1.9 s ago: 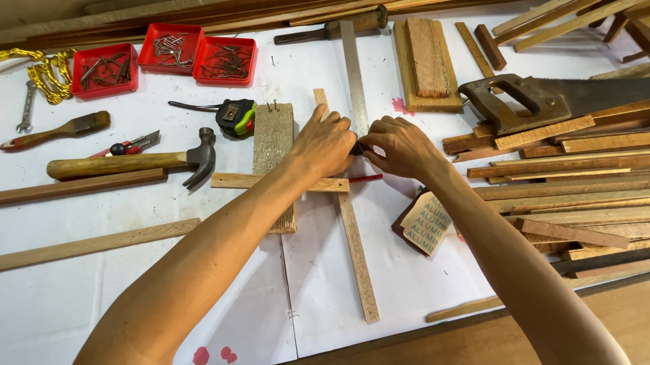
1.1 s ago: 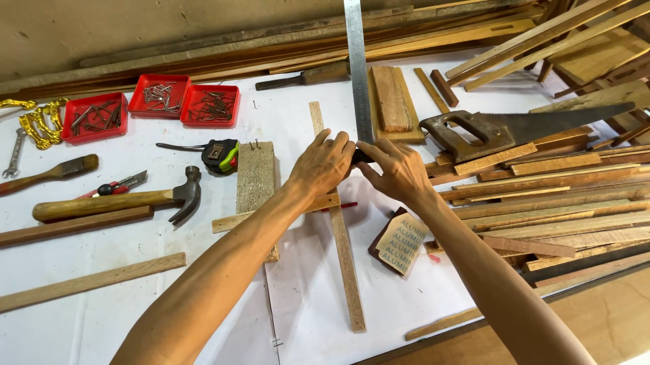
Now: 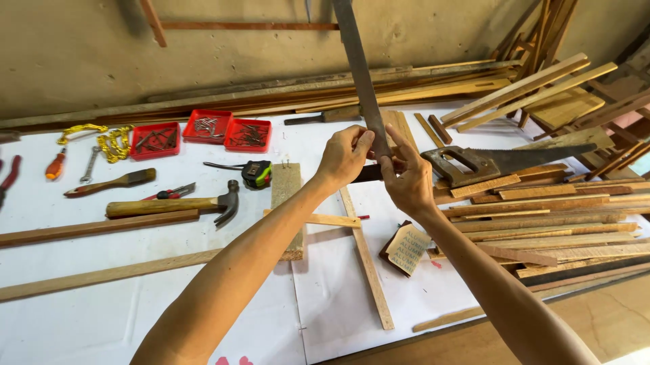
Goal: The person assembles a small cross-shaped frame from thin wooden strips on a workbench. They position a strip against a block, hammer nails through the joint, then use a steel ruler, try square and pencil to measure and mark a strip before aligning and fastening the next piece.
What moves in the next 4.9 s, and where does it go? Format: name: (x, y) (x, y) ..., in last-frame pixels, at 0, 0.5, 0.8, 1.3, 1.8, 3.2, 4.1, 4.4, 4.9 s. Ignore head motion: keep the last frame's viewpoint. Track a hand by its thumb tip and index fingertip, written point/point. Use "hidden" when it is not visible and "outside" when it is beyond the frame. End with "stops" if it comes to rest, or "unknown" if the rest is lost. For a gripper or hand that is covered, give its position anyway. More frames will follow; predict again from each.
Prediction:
steel try square with dark handle: (361, 76) (249, 89) (162, 146) (85, 208) (113, 266) (132, 269) (124, 264) stops
left hand: (375, 133)/(376, 141) (256, 134)/(254, 141) (162, 189)/(158, 198) (44, 250)/(30, 253) (61, 284)/(63, 266) (79, 290)/(93, 272) (220, 233)/(222, 220) (315, 213)/(318, 202) (343, 224)/(333, 218)
right hand: (383, 158)/(390, 123) (271, 153)/(259, 115) (173, 154)/(125, 118) (103, 202)/(76, 182) (151, 270)/(143, 250) (192, 276)/(205, 265) (295, 236)/(294, 221) (358, 213)/(356, 203) (360, 210)/(359, 206)

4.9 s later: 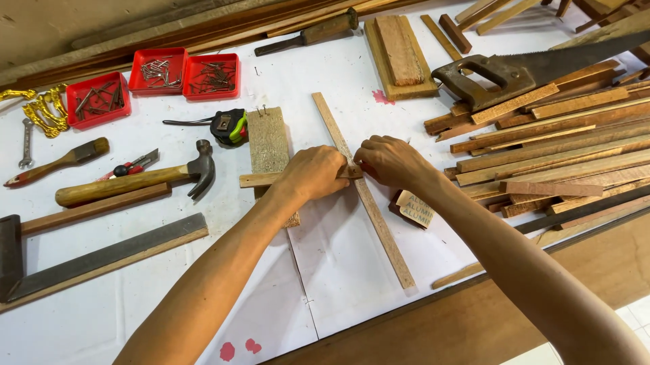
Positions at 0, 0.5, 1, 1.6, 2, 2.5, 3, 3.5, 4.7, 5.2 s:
steel try square with dark handle: (107, 255) (107, 255) (107, 255) (107, 255) (107, 255) (91, 282) (92, 277) (92, 275) (96, 274) (89, 239)
red pencil: hidden (379, 154) (287, 204) outside outside outside outside outside outside outside
T-shaped frame of nailed wooden strips: (354, 171) (351, 172) (356, 187) stops
left hand: (344, 187)/(331, 180) (350, 186)/(333, 172) (285, 192)/(284, 183) (76, 263)/(66, 266) (16, 286)/(17, 280) (37, 297)/(37, 292) (39, 294)/(49, 286) (44, 289)/(59, 283) (52, 295)/(55, 286) (33, 286)/(18, 282)
right hand: (361, 165)/(360, 160) (391, 161)/(389, 151) (327, 179)/(319, 173) (119, 248)/(113, 245) (50, 264)/(44, 252) (74, 277)/(78, 272) (70, 281)/(76, 276) (67, 284)/(77, 282) (61, 277)/(68, 273) (70, 288)/(61, 291)

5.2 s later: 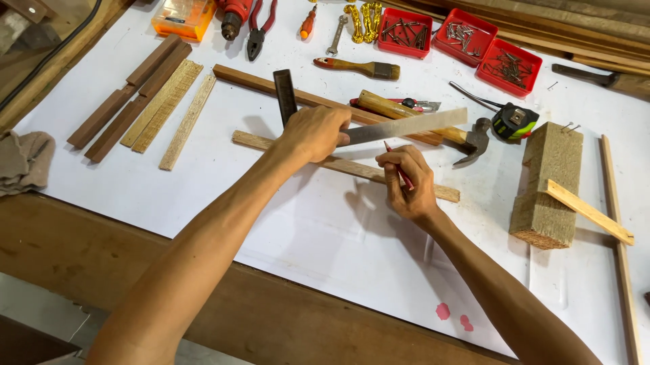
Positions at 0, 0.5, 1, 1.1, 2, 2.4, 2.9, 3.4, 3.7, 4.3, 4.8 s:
steel try square with dark handle: (381, 131) (352, 69) (345, 102) (348, 104) (348, 111) stops
red pencil: (399, 168) (375, 165) (371, 170) (371, 170) (373, 170) (383, 160) (371, 161) (369, 162) (371, 158) (371, 161) (378, 151)
left hand: (349, 142)/(339, 132) (349, 120)/(334, 124) (348, 131)/(334, 135) (347, 134)/(334, 137) (347, 139)/(334, 141) stops
right hand: (389, 161)/(381, 159) (363, 178)/(363, 162) (360, 182)/(357, 168) (359, 181)/(355, 167) (361, 182)/(357, 167) (371, 157)/(362, 148) (356, 165)/(350, 164) (355, 168)/(350, 166) (356, 162)/(353, 161) (355, 165)/(351, 164) (362, 153)/(358, 154)

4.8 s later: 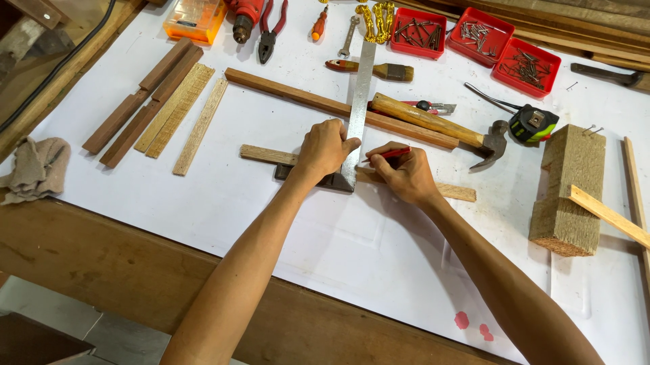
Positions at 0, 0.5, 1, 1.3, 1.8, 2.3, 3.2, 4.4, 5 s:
steel try square with dark handle: (359, 113) (354, 110) (356, 99) (375, 102) (615, 102) outside outside outside outside
red pencil: (389, 154) (379, 138) (373, 145) stops
long thin pale wooden strip: (361, 174) (361, 174) (361, 174) (361, 174) (361, 174) (361, 174) (361, 174) (361, 174) (355, 159)
left hand: (360, 142)/(342, 144) (355, 139)/(342, 145) (355, 137)/(341, 140) (373, 144)/(355, 148) (596, 168)/(563, 169) outside outside (544, 182)/(547, 160) (355, 162)/(355, 146)
right hand: (374, 158)/(370, 158) (366, 152)/(373, 139) (379, 155)/(377, 143) (380, 162)/(379, 143) (583, 187)/(588, 145) outside outside (561, 183)/(560, 161) (385, 173)/(381, 153)

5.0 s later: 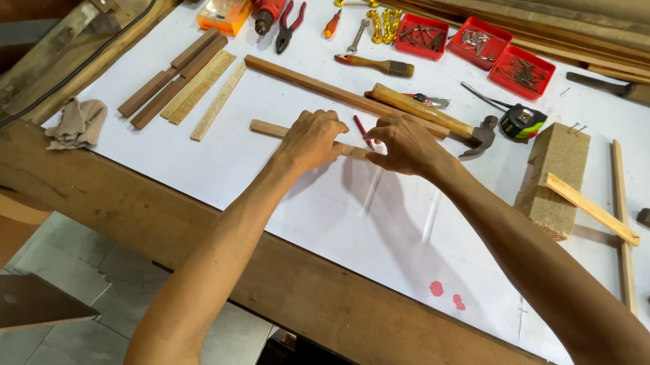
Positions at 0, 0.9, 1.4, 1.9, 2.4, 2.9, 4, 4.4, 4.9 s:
long thin pale wooden strip: (347, 150) (373, 111) (514, 127) (576, 167) (515, 187) (514, 197) (518, 204) stops
T-shaped frame of nailed wooden strips: (629, 236) (629, 236) (629, 236) (629, 236) (648, 240) outside outside outside outside
left hand: (341, 147)/(343, 133) (363, 124)/(362, 113) (538, 151)/(521, 135) (627, 188)/(607, 177) (553, 196)/(544, 190) (550, 195)/(547, 189) (561, 183)/(553, 184) stops
right hand: (368, 158)/(366, 140) (407, 124)/(400, 109) (567, 153)/(567, 137) outside (582, 214)/(578, 196) (582, 202)/(577, 186) (578, 203)/(573, 188) stops

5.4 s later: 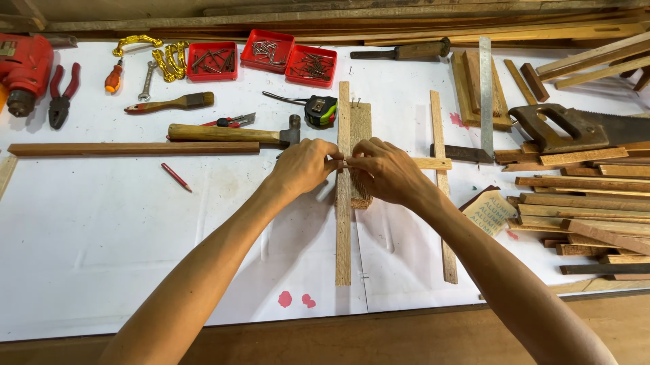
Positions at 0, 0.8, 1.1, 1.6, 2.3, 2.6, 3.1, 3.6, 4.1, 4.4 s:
T-shaped frame of nailed wooden strips: (441, 164) (439, 174) (439, 175) (438, 178) (415, 185) stops
left hand: (343, 167)/(338, 160) (355, 178)/(341, 168) (346, 168)/(340, 166) (346, 168)/(342, 159) (321, 155)/(315, 143) (299, 123)/(293, 118) (281, 69)/(280, 74) (296, 68)/(299, 72) (299, 72)/(297, 76) (305, 64)/(304, 57)
right hand: (355, 170)/(342, 164) (361, 177)/(351, 163) (362, 178)/(352, 165) (364, 179)/(350, 164) (355, 152)/(347, 138) (333, 114)/(325, 101) (312, 70)/(312, 69) (319, 74)/(315, 74) (322, 71)/(319, 73) (309, 60)/(311, 58)

